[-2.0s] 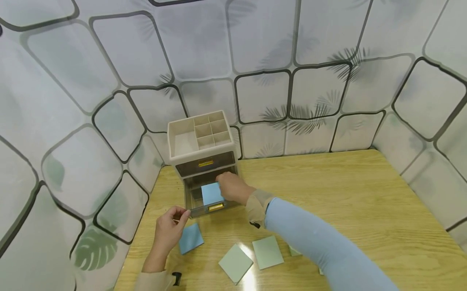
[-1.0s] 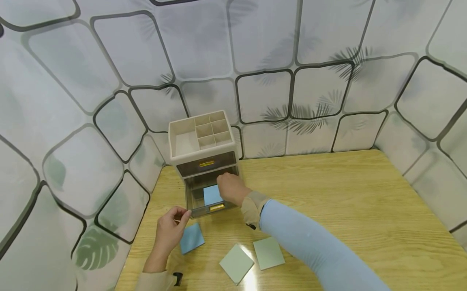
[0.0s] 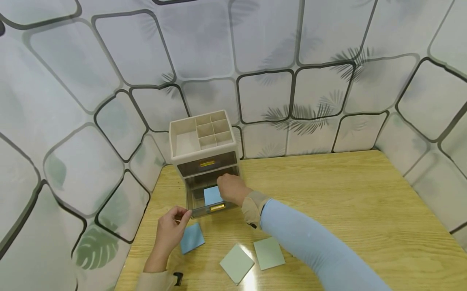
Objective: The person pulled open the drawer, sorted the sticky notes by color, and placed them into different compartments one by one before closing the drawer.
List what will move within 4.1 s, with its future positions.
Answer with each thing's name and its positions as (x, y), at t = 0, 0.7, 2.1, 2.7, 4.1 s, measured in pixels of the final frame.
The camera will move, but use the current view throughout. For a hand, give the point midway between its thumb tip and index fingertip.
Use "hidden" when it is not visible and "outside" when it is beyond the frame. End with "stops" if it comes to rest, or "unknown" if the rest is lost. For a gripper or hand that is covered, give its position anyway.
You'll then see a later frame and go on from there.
right hand: (222, 189) (221, 186) (221, 226) (209, 235) (191, 240)

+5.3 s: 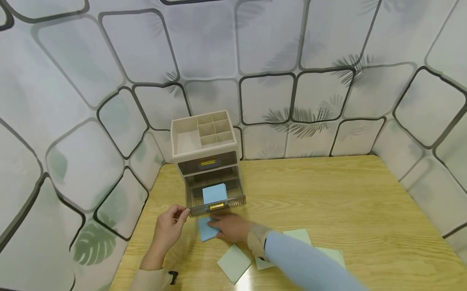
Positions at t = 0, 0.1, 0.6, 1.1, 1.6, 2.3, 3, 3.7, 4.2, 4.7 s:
blue sticky note pad: (209, 229) (216, 225) (245, 212) (270, 202) (272, 200) (272, 200) (273, 200) (275, 193) (270, 179) (257, 169)
right hand: (211, 230) (218, 227) (246, 214) (270, 204) (274, 197) (276, 198) (280, 196) (281, 184) (277, 172) (264, 162)

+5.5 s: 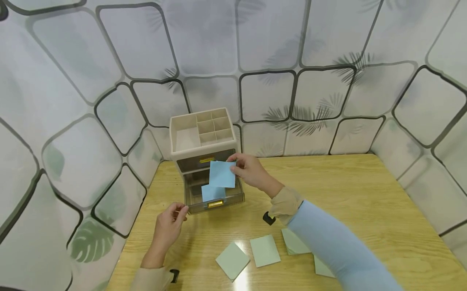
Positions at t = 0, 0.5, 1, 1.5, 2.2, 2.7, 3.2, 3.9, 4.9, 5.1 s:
blue sticky note pad: (223, 174) (213, 182) (210, 186) (212, 187) (210, 188) (205, 189) stops
left hand: (189, 208) (188, 207) (188, 208) (188, 208) (188, 208) (183, 208) (172, 191) (189, 147) (206, 145) (205, 145)
right hand: (229, 165) (218, 174) (214, 180) (215, 182) (216, 183) (221, 177) (239, 183) (250, 204) (212, 213) (212, 210)

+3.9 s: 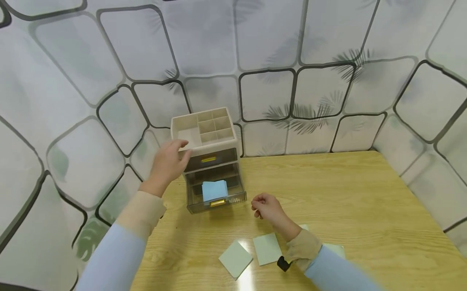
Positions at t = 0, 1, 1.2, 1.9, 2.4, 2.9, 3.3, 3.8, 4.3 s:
translucent gray drawer with gold handle: (215, 192) (215, 192) (215, 191) (215, 191) (215, 191) (216, 188) (216, 183) (214, 179) (213, 176)
left hand: (190, 146) (207, 145) stops
right hand: (252, 202) (214, 212) (214, 210) (213, 206) (213, 205) (214, 201) (213, 193) (212, 186) (211, 180)

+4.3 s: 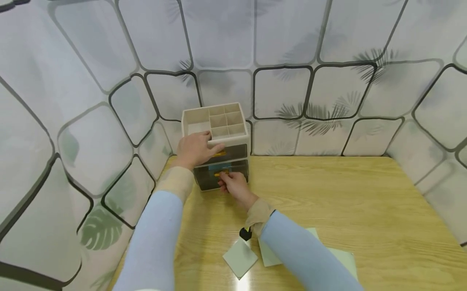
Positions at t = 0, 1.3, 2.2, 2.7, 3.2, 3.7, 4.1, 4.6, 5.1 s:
translucent gray drawer with gold handle: (222, 184) (222, 184) (223, 183) (223, 183) (223, 183) (224, 186) (224, 188) (224, 193) (225, 197)
right hand: (219, 177) (217, 188) (223, 184) (223, 185) (223, 186) (223, 190) (223, 195) (224, 204) (225, 211)

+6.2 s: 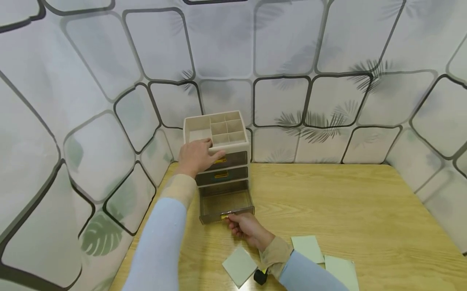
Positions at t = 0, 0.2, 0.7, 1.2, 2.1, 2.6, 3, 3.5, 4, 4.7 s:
pale green sticky note pad: (308, 248) (308, 248) (308, 248) (308, 248) (308, 248) (309, 250) (308, 246) (307, 244) (304, 240) (289, 208)
left hand: (219, 148) (219, 148) (218, 147) (216, 147) (198, 201) (202, 215) stops
right hand: (226, 219) (226, 219) (227, 219) (251, 216) (298, 229) (303, 244) (305, 247) (305, 246) (303, 240) (292, 206)

